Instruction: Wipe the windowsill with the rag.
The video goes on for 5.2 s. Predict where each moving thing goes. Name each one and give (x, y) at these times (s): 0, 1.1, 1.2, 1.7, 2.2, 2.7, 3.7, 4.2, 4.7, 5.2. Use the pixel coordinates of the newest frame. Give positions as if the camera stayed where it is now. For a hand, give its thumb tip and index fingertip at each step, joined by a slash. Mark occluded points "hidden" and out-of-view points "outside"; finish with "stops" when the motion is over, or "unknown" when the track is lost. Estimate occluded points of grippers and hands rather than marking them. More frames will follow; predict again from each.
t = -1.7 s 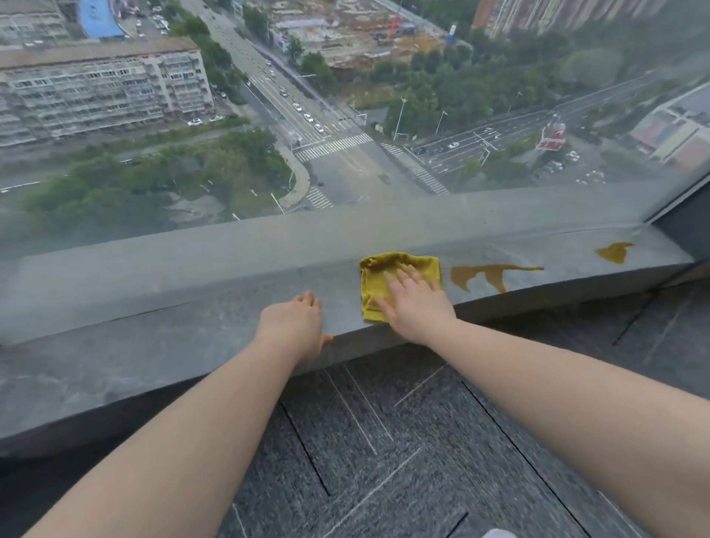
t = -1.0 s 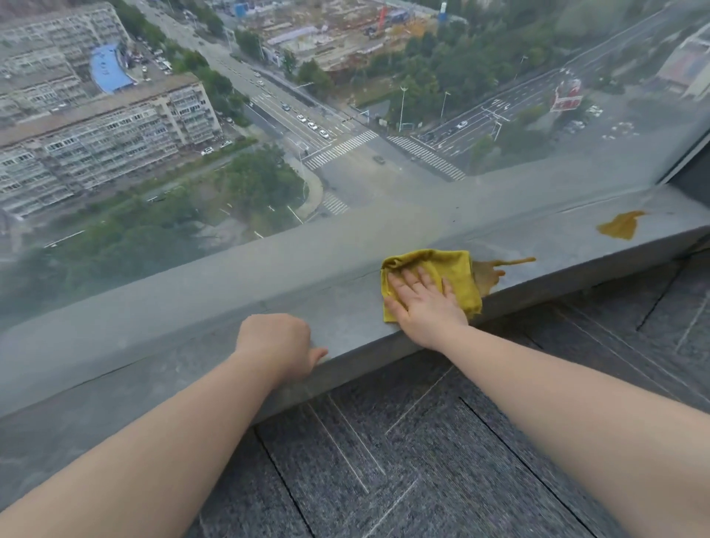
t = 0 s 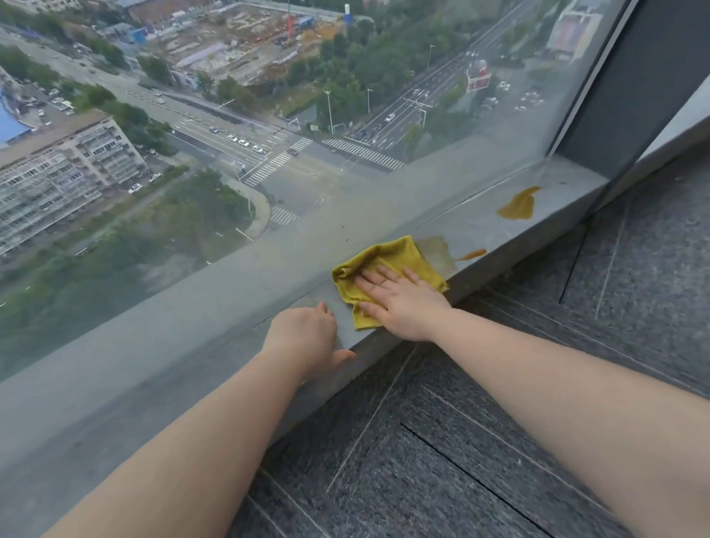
yellow rag: (387, 280) (510, 206) (509, 205) (521, 202) (521, 202) (556, 176) (603, 216) (607, 234) (611, 202) hidden
left hand: (354, 345)/(325, 308) (473, 249)/(457, 220) (474, 249)/(458, 219) (474, 251)/(455, 225) (487, 247)/(454, 234) (528, 238)/(499, 212) (520, 225)/(502, 211) (506, 196)/(490, 195) (548, 158)/(544, 143) unknown
right hand: (360, 300)/(355, 270) (472, 214)/(479, 194) (471, 215)/(476, 195) (486, 215)/(489, 195) (490, 216)/(491, 196) (518, 181)/(532, 167) (613, 214)/(611, 211) (634, 197)/(620, 205) (644, 158)/(628, 179) unknown

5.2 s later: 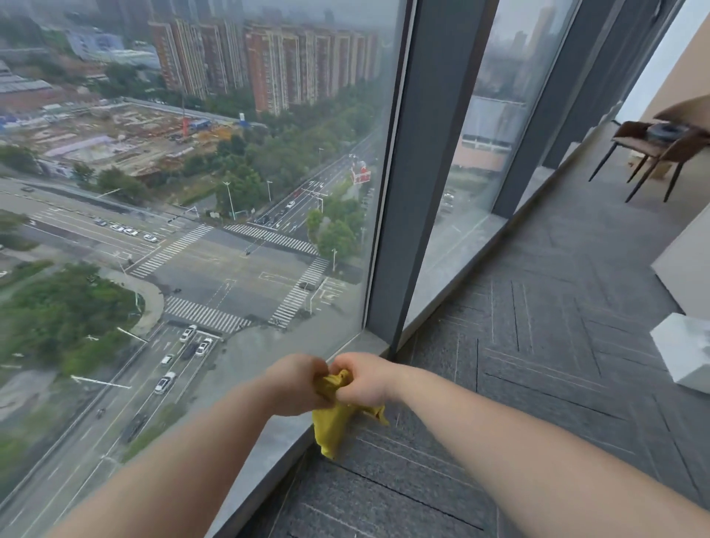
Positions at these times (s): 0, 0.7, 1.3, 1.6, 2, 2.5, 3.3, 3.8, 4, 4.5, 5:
yellow rag: (338, 410) (221, 461) hidden hidden hidden hidden hidden hidden hidden hidden hidden

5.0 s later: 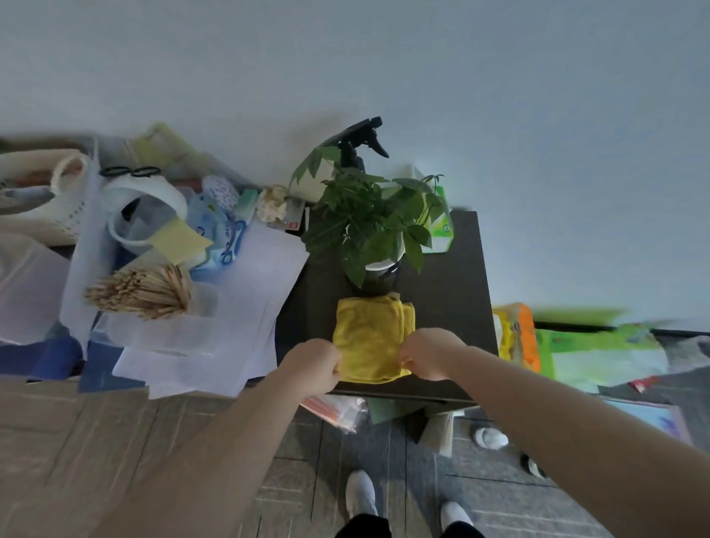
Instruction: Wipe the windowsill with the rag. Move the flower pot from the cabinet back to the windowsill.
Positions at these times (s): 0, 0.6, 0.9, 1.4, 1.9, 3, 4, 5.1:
potted green plant: (374, 255) (374, 255) (373, 259) (390, 253) outside hidden hidden hidden
left hand: (342, 370)/(333, 373) (341, 322)/(339, 298) (362, 295)/(348, 264) (381, 278)/(371, 261) outside/(691, 289) unknown
right hand: (410, 362)/(406, 366) (398, 314)/(402, 303) (385, 296)/(401, 275) (386, 283)/(402, 275) outside unknown

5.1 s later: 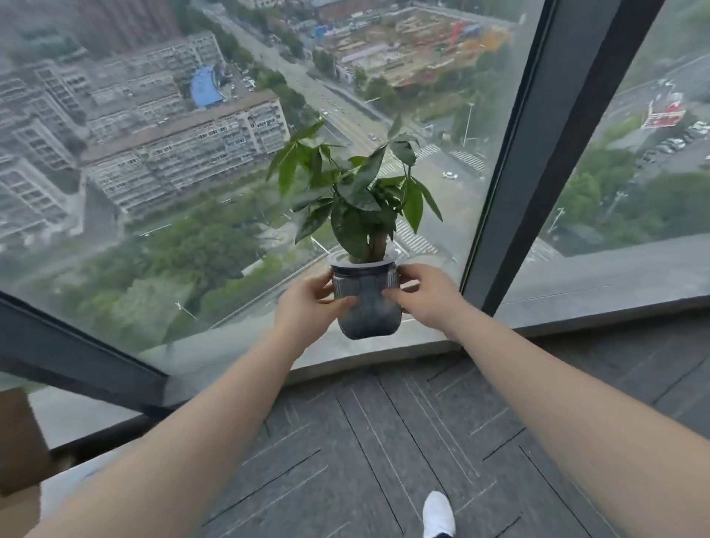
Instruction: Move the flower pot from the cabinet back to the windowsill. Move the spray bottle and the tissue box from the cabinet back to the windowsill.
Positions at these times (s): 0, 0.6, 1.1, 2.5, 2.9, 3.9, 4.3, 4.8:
potted green plant: (366, 277) (373, 299) (374, 328) (377, 332) (375, 339) (375, 339) (375, 339) hidden
left hand: (357, 298)/(337, 266) (368, 312)/(356, 293) (368, 339)/(362, 321) (360, 354)/(360, 331) (354, 365)/(357, 357) (98, 306)/(115, 299) outside unknown
right hand: (381, 287)/(381, 280) (381, 307)/(382, 300) (380, 336)/(383, 326) (387, 345)/(390, 328) (391, 364)/(394, 360) (165, 283)/(177, 281) outside unknown

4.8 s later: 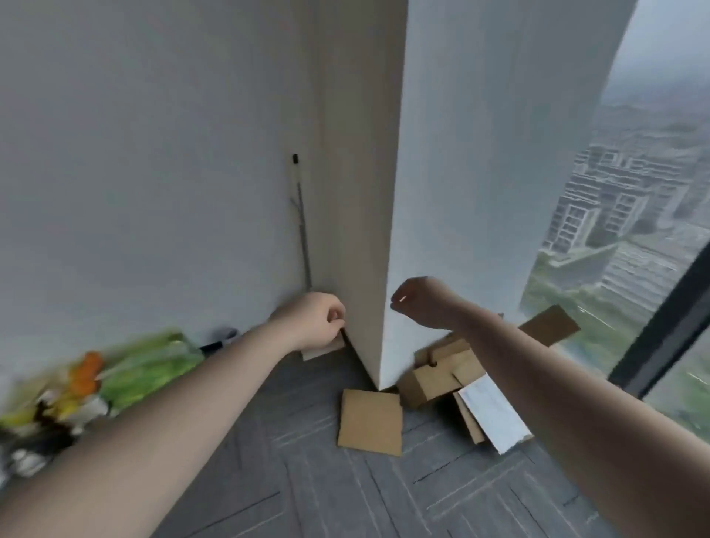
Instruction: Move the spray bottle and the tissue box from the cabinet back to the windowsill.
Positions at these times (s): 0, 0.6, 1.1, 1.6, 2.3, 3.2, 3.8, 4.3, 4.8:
left hand: (344, 320)/(346, 313) outside outside outside outside outside outside outside outside
right hand: (391, 303)/(392, 305) (38, 325)/(49, 328) outside outside outside outside outside outside outside

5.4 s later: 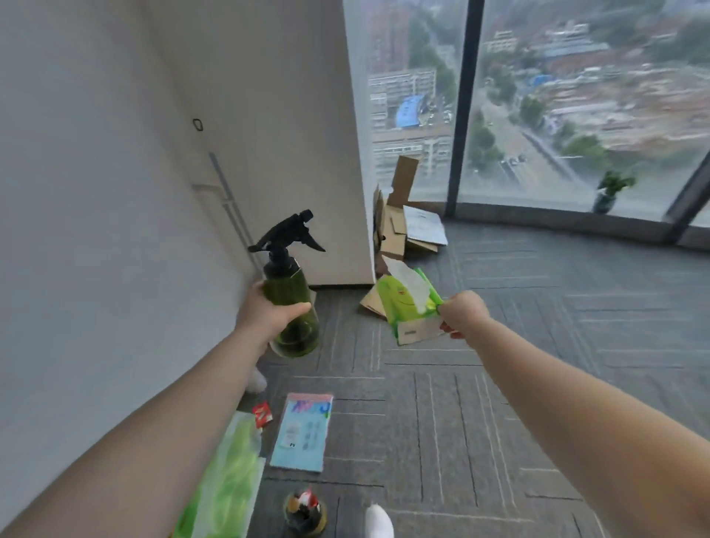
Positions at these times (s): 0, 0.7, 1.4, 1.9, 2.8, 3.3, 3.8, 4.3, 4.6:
green spray bottle: (288, 295) (461, 190) (513, 127) (537, 109) (532, 130) (514, 171) (507, 185) stops
green tissue pack: (410, 306) (535, 228) (571, 155) (591, 130) (568, 144) (542, 181) (538, 195) stops
left hand: (313, 301)/(287, 287) (474, 192)/(460, 186) (525, 128)/(510, 127) (548, 109)/(535, 109) (541, 130)/(529, 130) (521, 172)/(511, 172) (513, 187)/(504, 186) stops
right hand: (445, 311)/(440, 318) (566, 237)/(558, 242) (592, 161)/(586, 165) (610, 135)/(606, 136) (580, 145)/(578, 151) (550, 183)/(549, 188) (545, 198)/(544, 201) (543, 200)/(542, 203) (542, 203)/(541, 205)

